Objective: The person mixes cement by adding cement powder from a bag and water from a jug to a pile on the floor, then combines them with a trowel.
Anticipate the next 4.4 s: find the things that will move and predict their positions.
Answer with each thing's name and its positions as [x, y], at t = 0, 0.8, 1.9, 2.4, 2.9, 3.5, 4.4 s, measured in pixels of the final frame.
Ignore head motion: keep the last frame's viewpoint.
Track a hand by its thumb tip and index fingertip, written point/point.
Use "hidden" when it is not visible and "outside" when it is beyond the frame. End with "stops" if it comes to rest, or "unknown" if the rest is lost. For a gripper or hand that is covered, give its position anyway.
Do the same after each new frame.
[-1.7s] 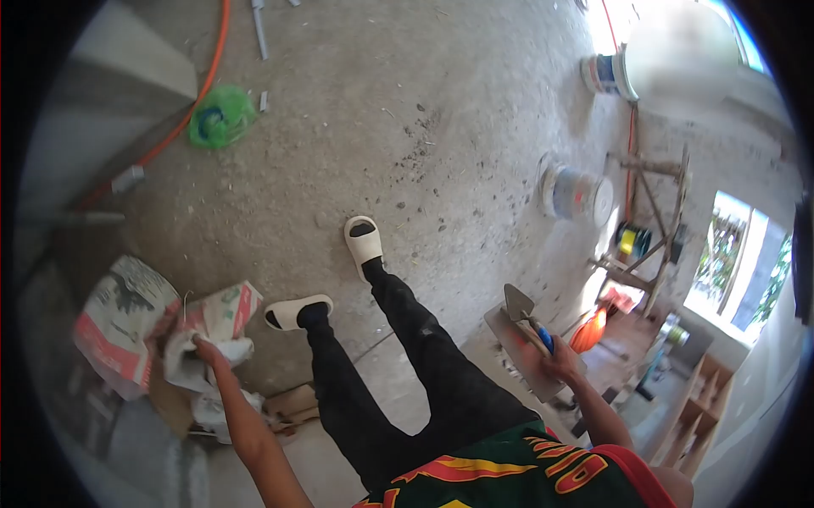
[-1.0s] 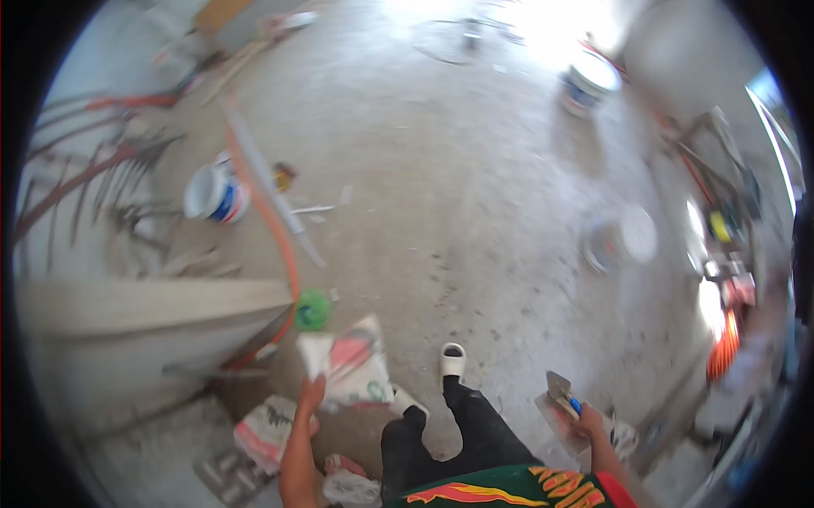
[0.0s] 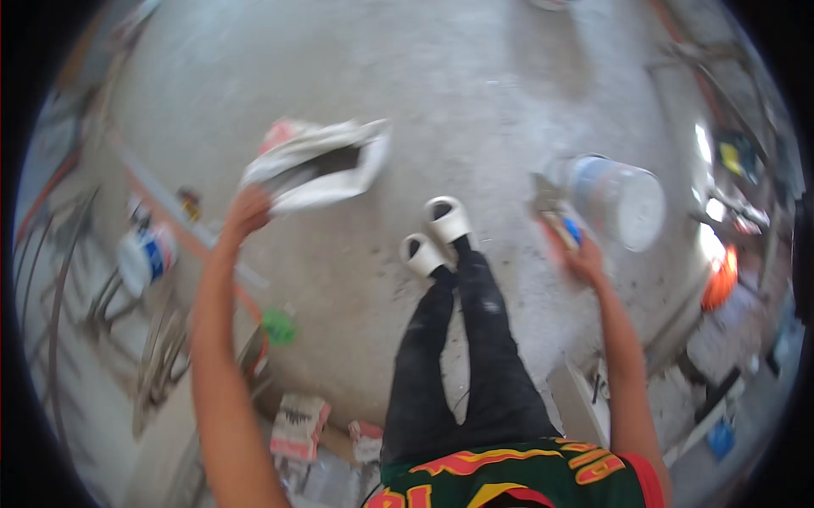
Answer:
white and red open cement sack: [318, 163] [343, 147] hidden [326, 179] [337, 162] [305, 178] [298, 181]
pointed trowel with blue handle: [557, 212] [519, 208] hidden [501, 187] [493, 186] [459, 149] [311, 167]
rectangular plastering float: [560, 241] [513, 215] [509, 240] stops
left hand: [263, 209]/[259, 213] [335, 159]/[326, 135] unknown
right hand: [568, 250]/[579, 228] [515, 235]/[528, 223] unknown

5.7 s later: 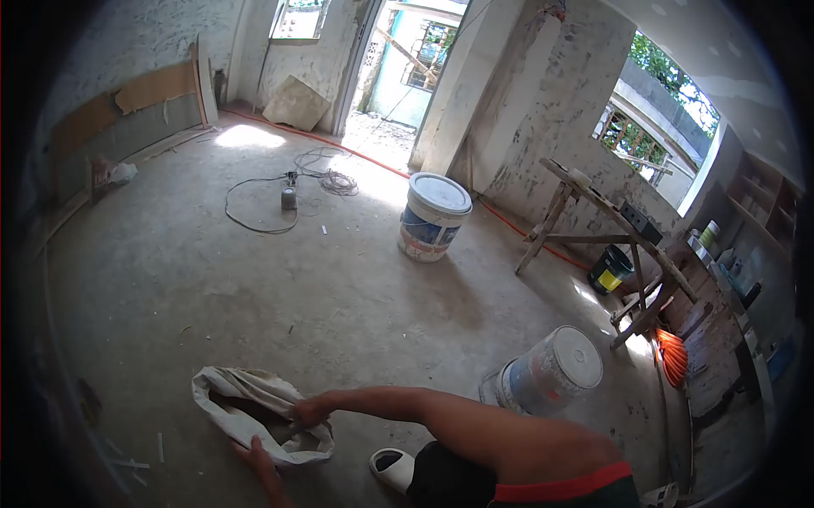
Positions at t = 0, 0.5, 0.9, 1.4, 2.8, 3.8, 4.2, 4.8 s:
pointed trowel with blue handle: [285, 425] [284, 420] [296, 393] [373, 369] [366, 364] [270, 410] [287, 415] [293, 421]
right hand: [299, 427]/[306, 425] [303, 410]/[315, 413] [324, 384]/[335, 391] [394, 365]/[403, 374] [384, 383]/[383, 371] [281, 409]/[284, 405] [298, 414]/[299, 410] [300, 418]/[297, 417]

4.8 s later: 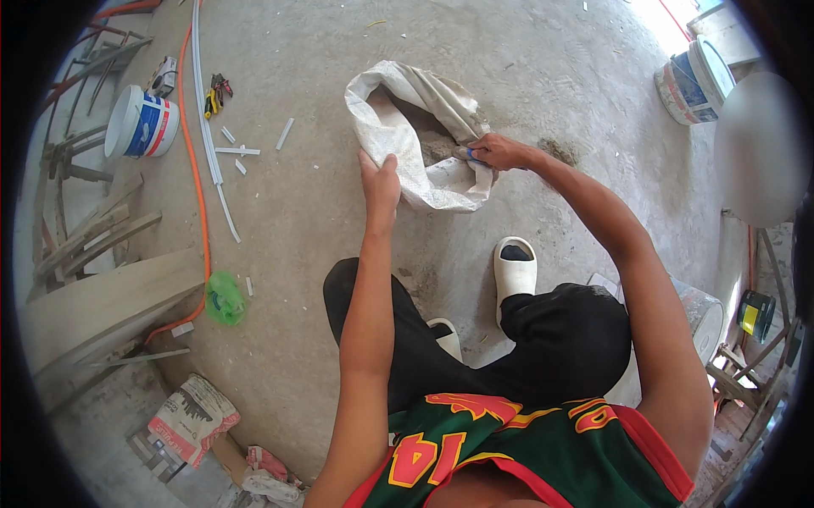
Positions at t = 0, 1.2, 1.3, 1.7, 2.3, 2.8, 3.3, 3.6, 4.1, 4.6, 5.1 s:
white and red open cement sack: [418, 136] [427, 134] [428, 133] [422, 131] [427, 127] [429, 126] [429, 130] [431, 127] [435, 127] [439, 124] [430, 124]
pointed trowel with blue handle: [462, 152] [583, 170] [580, 173] [598, 176] [623, 221] [610, 260] [613, 264] hidden hidden hidden hidden
left hand: [392, 156]/[373, 141] [388, 147]/[366, 133] [389, 147]/[367, 133] [381, 145]/[359, 136] [397, 128]/[384, 116] [401, 116]/[394, 106] [397, 122]/[390, 114] [406, 120]/[403, 122] [410, 116]/[401, 119] stops
right hand: [473, 154]/[468, 152] [588, 192]/[587, 183] [582, 202]/[584, 184] [585, 209]/[596, 189] [613, 259]/[618, 248] [616, 268]/[620, 264] [617, 272]/[623, 272] [611, 273]/[613, 271] [616, 267]/[614, 267] [608, 260]/[608, 261] [609, 269]/[612, 265]

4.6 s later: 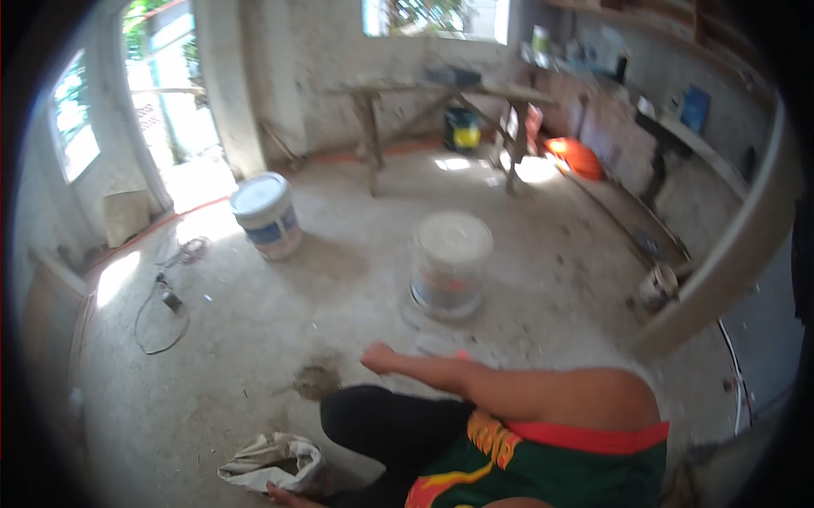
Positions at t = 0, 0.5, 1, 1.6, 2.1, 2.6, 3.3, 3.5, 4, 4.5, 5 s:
white and red open cement sack: [273, 464] [270, 472] [271, 469] [273, 470] [269, 468] [272, 470] [271, 481] [273, 485] [272, 484] [270, 477] [266, 494]
pointed trowel with blue handle: hidden hidden hidden [375, 370] [372, 364] [375, 366] [279, 460] [293, 463] [284, 465] [283, 394] [314, 370]
left hand: [264, 476]/[267, 479] [262, 476]/[266, 482] [266, 479]/[271, 487] [268, 483]/[269, 482] [265, 482]/[266, 481] [267, 487]/[266, 486] [280, 506]/[272, 505] outside/[275, 507] outside [287, 490]/outside outside
right hand: [371, 365]/[373, 365] [374, 368]/[373, 364] [375, 369]/[372, 368] [388, 368]/[387, 365] [387, 361]/[388, 358] [401, 362]/[403, 358] [290, 450]/[288, 449] [297, 457]/[298, 456] [290, 451]/[288, 454] [292, 381]/[291, 383] [337, 365]/[335, 363]

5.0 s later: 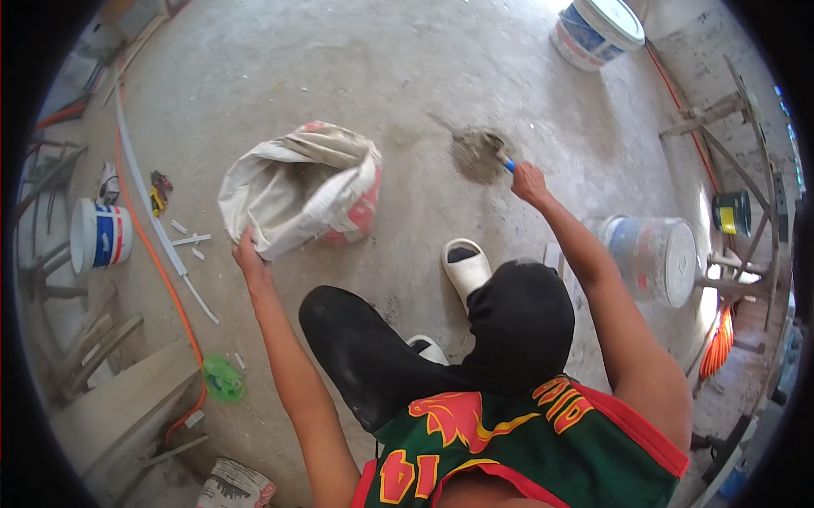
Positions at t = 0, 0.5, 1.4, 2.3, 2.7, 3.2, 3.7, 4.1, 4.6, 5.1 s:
white and red open cement sack: [303, 188] [266, 245] [280, 400] [300, 295] stops
pointed trowel with blue handle: [496, 151] [522, 139] [524, 118] [529, 130] [509, 142] [513, 130] [524, 137] [528, 134] [532, 128] [516, 130]
left hand: [250, 226]/[252, 218] [247, 286]/[239, 274] [248, 440]/[235, 442] [380, 134]/[374, 125] [388, 121]/[383, 112] [397, 119]/[391, 111] [388, 123]/[382, 115] [386, 123]/[379, 116] [397, 119]/[390, 111] [404, 117]/[398, 110]
right hand: [518, 178]/[518, 174] [545, 160]/[542, 148] [544, 129]/[541, 124] [542, 143]/[544, 145] [503, 145]/[505, 153] [510, 136]/[514, 144] [535, 149]/[538, 154] [542, 139]/[547, 147] [541, 141]/[542, 146] [523, 137]/[529, 147]

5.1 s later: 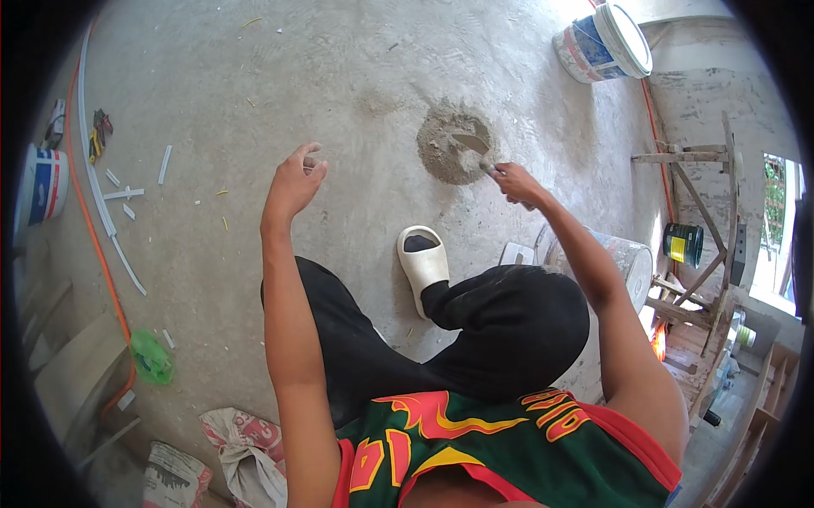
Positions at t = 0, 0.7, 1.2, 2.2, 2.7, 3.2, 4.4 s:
pointed trowel with blue handle: [481, 156] [492, 142] [519, 197] [517, 211] [517, 211] [517, 211] hidden
left hand: [324, 163]/[315, 147] [332, 164]/[323, 146] [319, 173]/[313, 156] outside/[500, 496] [672, 436]/[663, 425] [684, 420]/[682, 410] [730, 346]/[729, 343]
right hand: [491, 170]/[497, 183] [505, 151]/[502, 161] [511, 219]/[511, 218] outside outside [628, 485]/[622, 481] [731, 379]/[730, 383]

